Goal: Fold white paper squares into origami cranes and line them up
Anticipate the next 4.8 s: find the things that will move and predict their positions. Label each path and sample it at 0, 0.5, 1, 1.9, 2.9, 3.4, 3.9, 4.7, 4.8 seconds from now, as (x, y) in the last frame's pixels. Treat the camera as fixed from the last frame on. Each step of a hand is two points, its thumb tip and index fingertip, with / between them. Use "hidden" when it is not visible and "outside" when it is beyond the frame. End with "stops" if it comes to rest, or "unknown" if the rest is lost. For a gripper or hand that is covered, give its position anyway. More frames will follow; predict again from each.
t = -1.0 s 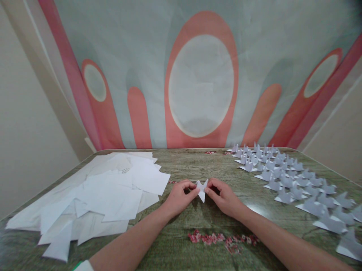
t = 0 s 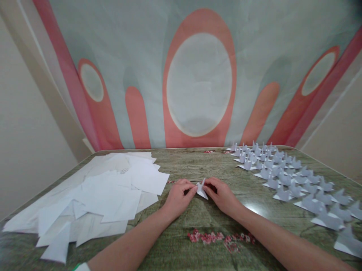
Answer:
white origami crane: (201, 190) (201, 189) (201, 190) (200, 187) (202, 184) (201, 189) (220, 174) (249, 169) (248, 169)
left hand: (197, 188)/(200, 192) (196, 191)/(200, 189) (190, 190)/(196, 187) (199, 188)/(198, 194) (202, 194)/(202, 190) (197, 189)/(199, 195) (199, 191)/(203, 191) (199, 197)/(204, 194) (199, 197)/(203, 194)
right hand: (205, 187)/(203, 189) (206, 189)/(208, 190) (203, 191)/(207, 195) (203, 191)/(202, 196) (205, 187)/(206, 192) (205, 192)/(205, 194) (223, 174)/(222, 174) (253, 173)/(254, 171) (252, 173)/(255, 172)

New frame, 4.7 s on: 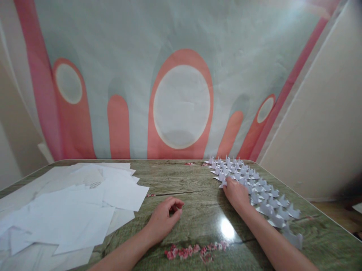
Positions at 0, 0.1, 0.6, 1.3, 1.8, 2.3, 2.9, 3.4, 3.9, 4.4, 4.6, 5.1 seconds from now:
white paper square: (86, 227) (86, 227) (86, 227) (86, 227) (86, 227) (86, 227) (83, 238) (79, 238) (75, 242) (125, 245) (154, 240) (172, 234)
left hand: (180, 211)/(184, 208) (180, 211)/(184, 208) (179, 211)/(184, 207) (179, 212)/(183, 209) (179, 213)/(183, 210) (180, 216)/(184, 211) (133, 227)/(135, 206) (87, 263)/(112, 231) (91, 248)/(105, 230) outside outside (178, 260)/(184, 245)
right hand: (227, 185)/(228, 183) (226, 185)/(228, 184) (207, 197)/(211, 199) (222, 191)/(223, 187) (222, 191)/(224, 190) (206, 208)/(208, 209) (191, 231)/(184, 224) (191, 231)/(183, 224) (191, 231)/(183, 224) (190, 229)/(182, 223) (191, 229)/(182, 221) (185, 245)/(178, 244)

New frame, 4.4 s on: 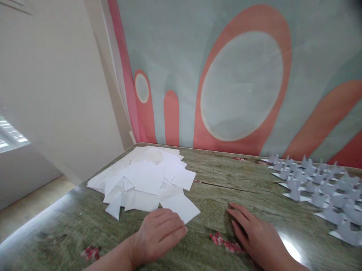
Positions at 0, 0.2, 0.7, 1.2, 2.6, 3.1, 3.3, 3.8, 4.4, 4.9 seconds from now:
white paper square: (179, 209) (202, 216) (218, 218) (220, 213) (225, 216) (224, 216) (224, 216) (224, 216) (226, 211) (226, 211)
left hand: (179, 236)/(190, 234) (205, 254)/(214, 258) (224, 243)/(230, 234) (211, 223)/(216, 224) (216, 227)/(226, 220) (218, 223)/(227, 220) (218, 225)/(226, 220) (218, 225)/(226, 222) (213, 222)/(225, 218) (214, 220)/(223, 218)
right hand: (237, 222)/(228, 213) (238, 223)/(228, 211) (231, 234)/(224, 229) (235, 231)/(227, 231) (235, 215)/(235, 219) (233, 230)/(224, 219) (236, 231)/(225, 219) (236, 232)/(225, 219) (241, 228)/(230, 215) (241, 227)/(230, 214)

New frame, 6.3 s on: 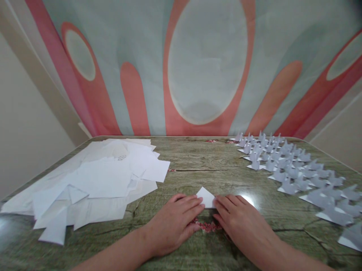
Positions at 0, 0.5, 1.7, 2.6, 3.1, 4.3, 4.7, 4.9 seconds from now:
white paper square: (205, 199) (207, 198) (205, 191) (204, 190) (204, 190) (204, 184) stops
left hand: (201, 229)/(209, 210) (201, 221)/(210, 207) (201, 202)/(209, 195) (202, 203)/(208, 196) (206, 209)/(208, 196) (207, 214)/(207, 190) stops
right hand: (219, 214)/(213, 207) (226, 207)/(224, 208) (217, 198)/(206, 194) (216, 201)/(205, 194) (212, 207)/(204, 197) (209, 207)/(204, 191) (215, 203)/(215, 192) (220, 201)/(223, 193)

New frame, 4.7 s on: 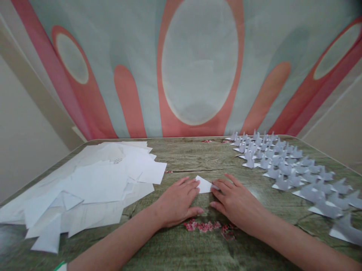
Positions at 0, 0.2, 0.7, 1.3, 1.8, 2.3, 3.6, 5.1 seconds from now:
white paper square: (202, 185) (203, 186) (200, 184) (198, 186) (199, 188) (198, 187) (198, 188) (193, 189)
left hand: (204, 214)/(202, 192) (204, 214)/(202, 192) (204, 213)/(206, 193) (196, 212)/(190, 199) (195, 213)/(189, 198) (192, 207)/(188, 201) (202, 205)/(192, 169) (188, 180)/(196, 176)
right hand: (211, 203)/(212, 192) (216, 201)/(219, 192) (214, 200)/(206, 191) (216, 200)/(208, 191) (225, 194)/(219, 195) (199, 184)/(196, 170) (213, 196)/(206, 200) (208, 197)/(197, 194)

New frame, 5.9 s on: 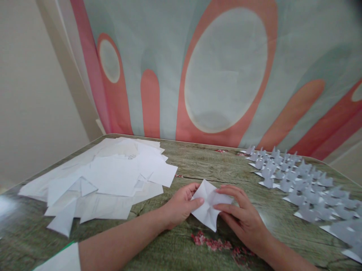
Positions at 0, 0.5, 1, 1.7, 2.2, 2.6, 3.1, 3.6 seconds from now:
white paper square: (208, 204) (209, 201) (210, 201) (211, 203) (210, 201) (211, 201) (210, 202) (224, 200)
left hand: (208, 201)/(209, 190) (209, 203)/(212, 193) (213, 202)/(218, 202) (214, 206)/(212, 210) (212, 200)/(212, 202) (212, 202)/(213, 206) (211, 200)/(212, 208) (226, 198)/(217, 208)
right hand: (225, 210)/(215, 208) (225, 208)/(219, 209) (222, 207)/(222, 214) (218, 214)/(219, 225) (224, 211)/(220, 213) (223, 210)/(221, 217) (220, 207)/(223, 217) (227, 195)/(226, 201)

